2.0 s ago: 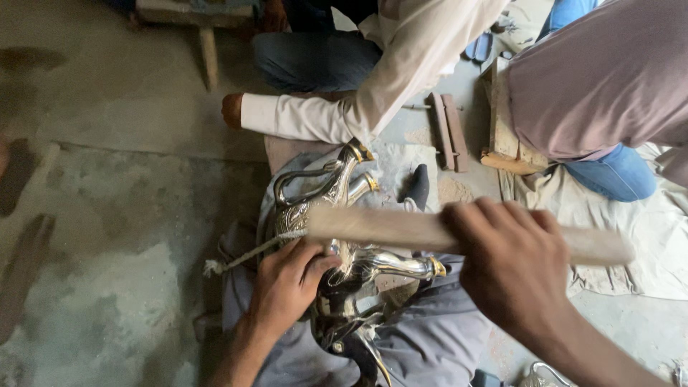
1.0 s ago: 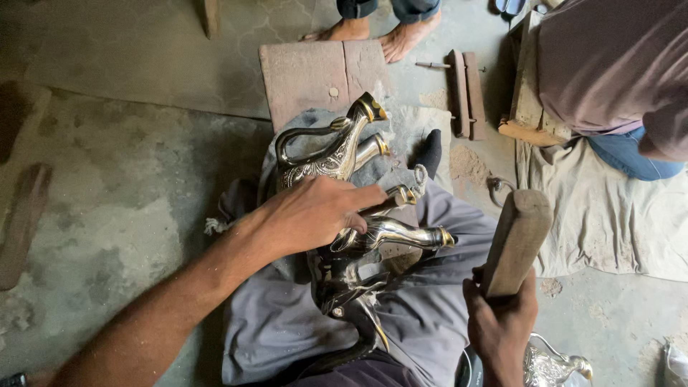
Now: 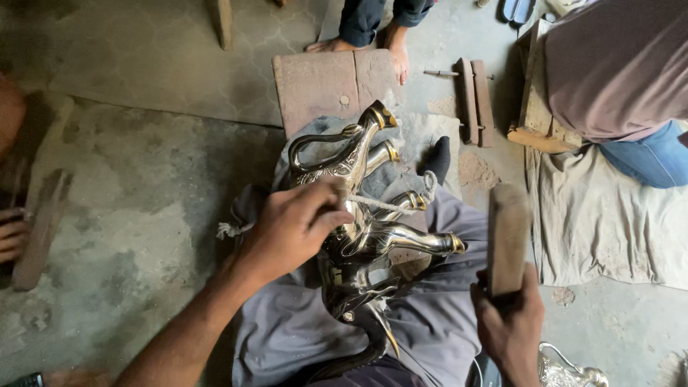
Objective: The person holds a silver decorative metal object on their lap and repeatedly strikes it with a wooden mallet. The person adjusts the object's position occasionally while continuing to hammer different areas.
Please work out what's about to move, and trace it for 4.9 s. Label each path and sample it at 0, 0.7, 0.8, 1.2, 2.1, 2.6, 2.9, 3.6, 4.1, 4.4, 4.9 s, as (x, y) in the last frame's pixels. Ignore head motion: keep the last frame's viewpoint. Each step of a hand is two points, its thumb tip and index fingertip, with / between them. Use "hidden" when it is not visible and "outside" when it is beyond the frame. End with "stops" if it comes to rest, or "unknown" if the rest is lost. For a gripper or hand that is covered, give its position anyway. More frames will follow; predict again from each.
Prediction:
wooden mallet stick: (507, 247) (532, 195) (495, 207) (375, 192) (483, 174) (379, 233) (346, 223) (484, 216) (513, 223) (575, 187) (500, 206)
small metal chisel: (340, 193) (373, 215) (366, 211) (307, 223) hidden hidden hidden (372, 215) (363, 216) (370, 208) (365, 218)
left hand: (352, 216)/(349, 191) (368, 233)/(371, 207) (361, 232)/(373, 203) (324, 227)/(311, 218) (345, 233)/(336, 225) (341, 238)/(322, 228) (338, 238)/(326, 231) (360, 231)/(375, 210) (364, 222)/(372, 205) (366, 225)/(373, 198) (363, 230)/(365, 211)
right hand: (475, 284)/(498, 271) (496, 229)/(507, 199) (516, 219)/(506, 189) (419, 258)/(394, 202) (433, 182)/(420, 161) (400, 223)/(380, 190) (419, 219)/(390, 186) (504, 235)/(509, 203) (507, 243)/(519, 220) (500, 239)/(516, 211) (517, 238)/(521, 210)

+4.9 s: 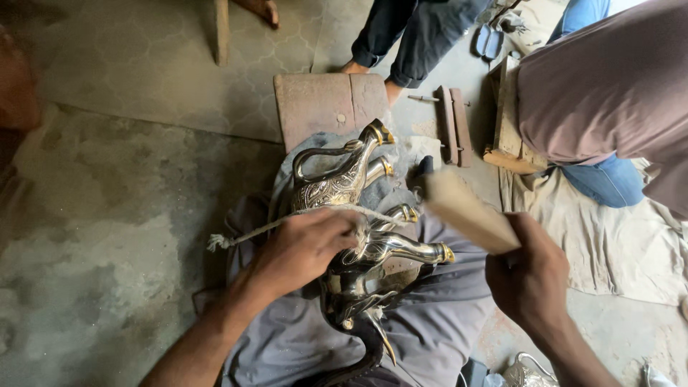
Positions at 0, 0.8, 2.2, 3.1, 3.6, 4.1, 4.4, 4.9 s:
wooden mallet stick: (482, 220) (447, 209) (430, 212) (475, 269) (485, 229) (484, 230) (498, 232) (387, 238)
small metal chisel: (358, 230) (338, 239) hidden (383, 259) (351, 233) (340, 233) (296, 244) (321, 258)
left hand: (356, 242)/(358, 224) (343, 250)/(341, 230) (322, 261)/(317, 251) (353, 259)/(384, 248) (351, 249)/(353, 226) (346, 248)/(352, 220) (322, 249)/(308, 245) (315, 263)/(311, 255)
right hand: (498, 250)/(501, 224) (469, 218)/(464, 190) (355, 225)/(359, 207) (487, 267)/(494, 247) (508, 234)/(515, 214) (482, 227)/(487, 210) (520, 233)/(514, 216) (407, 229)/(395, 205)

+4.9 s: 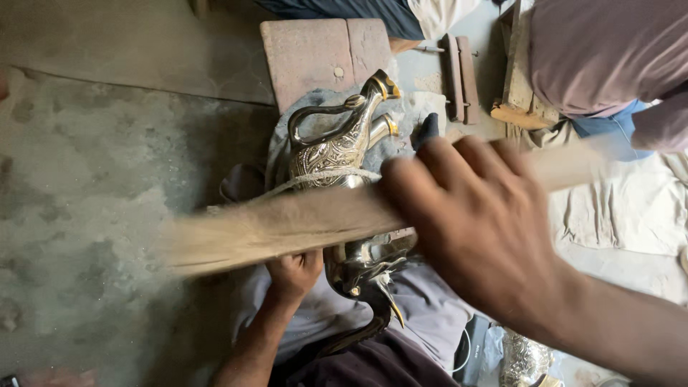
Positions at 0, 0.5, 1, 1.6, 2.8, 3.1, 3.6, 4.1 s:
wooden mallet stick: (392, 204) (482, 237) (501, 221) (496, 225) (388, 192) (477, 185) (487, 185) (448, 174)
small metal chisel: (323, 227) (350, 240) (359, 210) (351, 223) (355, 200) (356, 194) hidden hidden
left hand: (317, 231)/(313, 223) (346, 231)/(357, 223) (346, 224)/(358, 203) (345, 217)/(354, 212) (336, 216)/(323, 208) (366, 212)/(358, 189) (365, 201)/(393, 189) (353, 218)/(335, 218)
right hand: (414, 194)/(401, 170) (485, 235)/(490, 215) (510, 237)/(526, 216) (507, 235)/(503, 205) (448, 189)/(391, 139) (512, 206)/(496, 147) (512, 208)/(521, 163) (459, 174)/(410, 142)

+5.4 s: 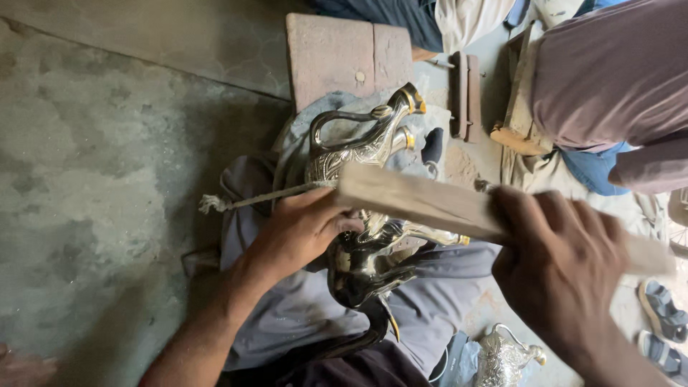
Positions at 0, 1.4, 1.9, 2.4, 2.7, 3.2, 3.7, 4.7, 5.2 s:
wooden mallet stick: (489, 218) (479, 281) (566, 254) (479, 211) (448, 194) (489, 208) (493, 220) (484, 191) (454, 195)
small metal chisel: hidden (406, 255) (387, 217) (352, 210) (324, 210) (348, 207) (357, 227) (304, 196) (332, 203)
left hand: (358, 226)/(365, 190) (368, 228)/(397, 233) (358, 218)/(394, 197) (355, 221)/(360, 198) (343, 221)/(330, 209) (354, 224)/(355, 195) (343, 225)/(360, 214) (330, 212)/(317, 200) (339, 216)/(331, 194)
right hand: (512, 236)/(505, 193) (473, 291)/(496, 281) (505, 284)/(542, 266) (495, 229)/(509, 205) (490, 199)/(474, 169) (541, 231)/(548, 198) (513, 209)/(518, 193) (505, 220)/(528, 188) (476, 197)/(479, 177)

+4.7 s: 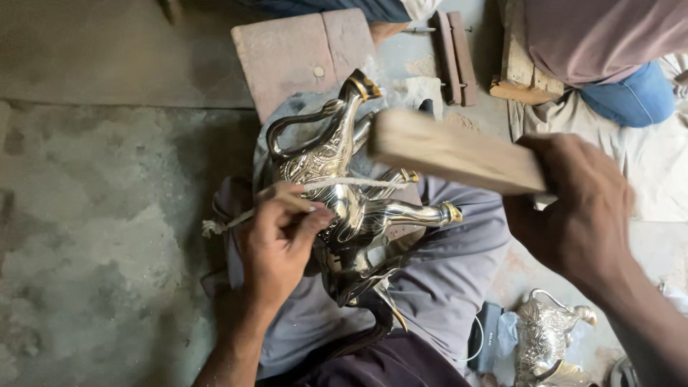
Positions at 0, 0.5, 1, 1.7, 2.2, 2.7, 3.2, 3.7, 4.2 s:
wooden mallet stick: (478, 159) (444, 170) (491, 114) (449, 142) (471, 224) (517, 183) (534, 189) (558, 171) (455, 222)
small metal chisel: (296, 202) (326, 203) (322, 200) (326, 199) (334, 201) (341, 203) (330, 206) stops
left hand: (324, 212)/(309, 203) (336, 214)/(322, 195) (340, 214)/(323, 194) (340, 214)/(328, 190) (331, 209)/(324, 187) (327, 219)/(340, 190) (313, 222)/(330, 193) (315, 222)/(335, 195) (315, 223)/(340, 196)
right hand: (508, 185)/(525, 147) (470, 167)/(466, 146) (460, 164)/(474, 136) (468, 168)/(458, 143) (481, 235)/(483, 205) (476, 246)/(503, 212) (463, 225)/(478, 205) (462, 227)/(471, 205) (462, 231)/(467, 208)

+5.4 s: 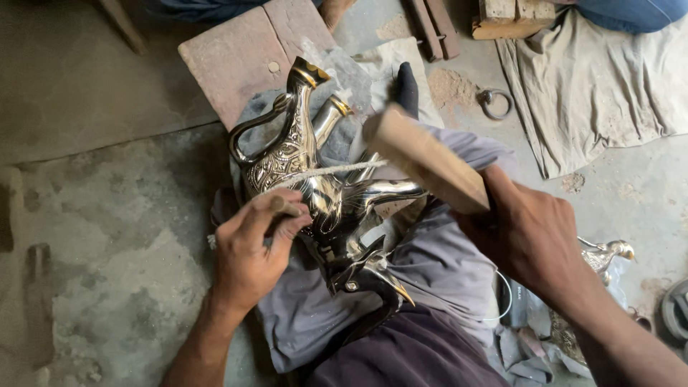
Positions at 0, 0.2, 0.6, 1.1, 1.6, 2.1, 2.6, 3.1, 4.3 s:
wooden mallet stick: (441, 170) (435, 133) (453, 170) (493, 132) (473, 119) (425, 178) (440, 175) (449, 191) (335, 205)
small metal chisel: (286, 207) (301, 217) (309, 208) (306, 210) (306, 212) (309, 212) (312, 212) hidden hidden
left hand: (303, 216)/(291, 194) (313, 218)/(304, 203) (317, 216)/(310, 196) (314, 215)/(308, 195) (313, 216)/(306, 201) (304, 216)/(303, 194) (317, 216)/(310, 196) (302, 217)/(314, 199) (317, 216)/(306, 209)
right hand: (465, 218)/(483, 187) (460, 215)/(475, 141) (468, 177)/(462, 148) (455, 185)/(451, 159) (456, 175)/(455, 150) (458, 172)/(450, 154) (460, 181)/(460, 152) (466, 179)/(461, 153) (397, 202)/(398, 175)

